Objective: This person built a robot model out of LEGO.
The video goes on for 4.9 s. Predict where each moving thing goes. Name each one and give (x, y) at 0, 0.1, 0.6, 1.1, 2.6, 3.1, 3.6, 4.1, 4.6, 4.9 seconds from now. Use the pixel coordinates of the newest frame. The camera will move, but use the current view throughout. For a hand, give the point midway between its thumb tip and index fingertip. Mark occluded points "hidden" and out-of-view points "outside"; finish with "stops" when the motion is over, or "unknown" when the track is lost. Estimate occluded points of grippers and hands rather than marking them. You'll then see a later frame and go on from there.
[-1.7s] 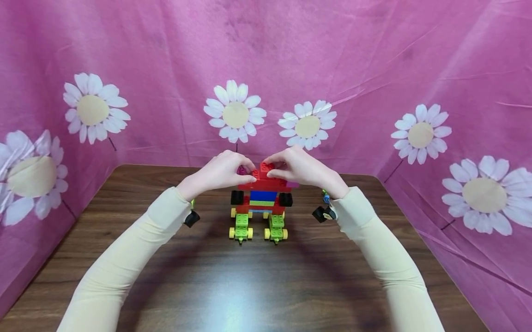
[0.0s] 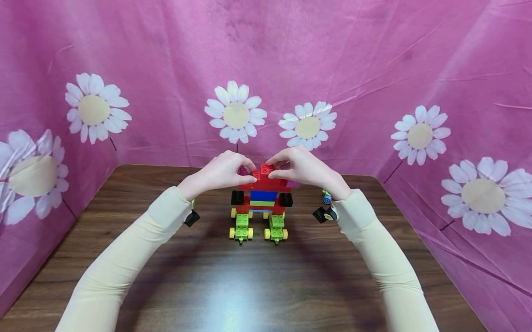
small lime green square brick: (192, 203) (192, 203) (192, 203) (192, 203) (189, 202) (189, 199) (195, 167) (224, 148) (255, 156) (265, 162)
left hand: (260, 178) (260, 178) (260, 178) (260, 178) (190, 204) (189, 200) (194, 168) (223, 149) (257, 157) (266, 162)

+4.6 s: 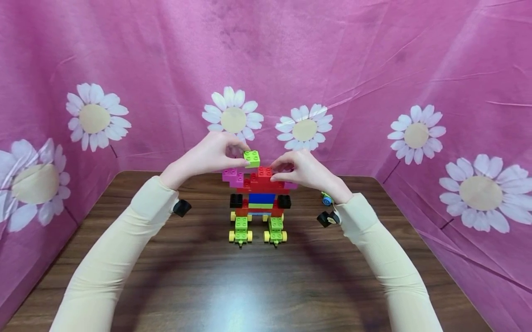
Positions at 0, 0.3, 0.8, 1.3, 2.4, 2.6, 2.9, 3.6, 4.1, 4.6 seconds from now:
small lime green square brick: (251, 159) (261, 164) (265, 166) stops
left hand: (253, 160) (263, 164) (266, 167) (269, 167) (274, 169) (274, 169) (274, 169) (269, 168) stops
right hand: (275, 176) (278, 178) (280, 178) (280, 179) (279, 182) (279, 182) (279, 182) (280, 182) (290, 168) (334, 165)

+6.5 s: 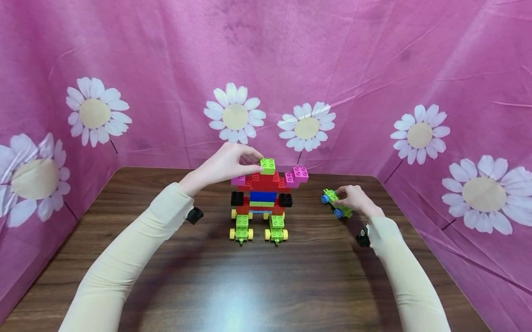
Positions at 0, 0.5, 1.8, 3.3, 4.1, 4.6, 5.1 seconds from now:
lime green car base with blue wheels: (337, 202) (333, 206) (326, 207) (313, 147) (276, 156) (270, 159) (271, 161)
left hand: (267, 166) (266, 166) (250, 166) (240, 173) stops
right hand: (342, 200) (341, 196) (335, 208) (319, 149) (278, 157) (273, 160) (273, 162)

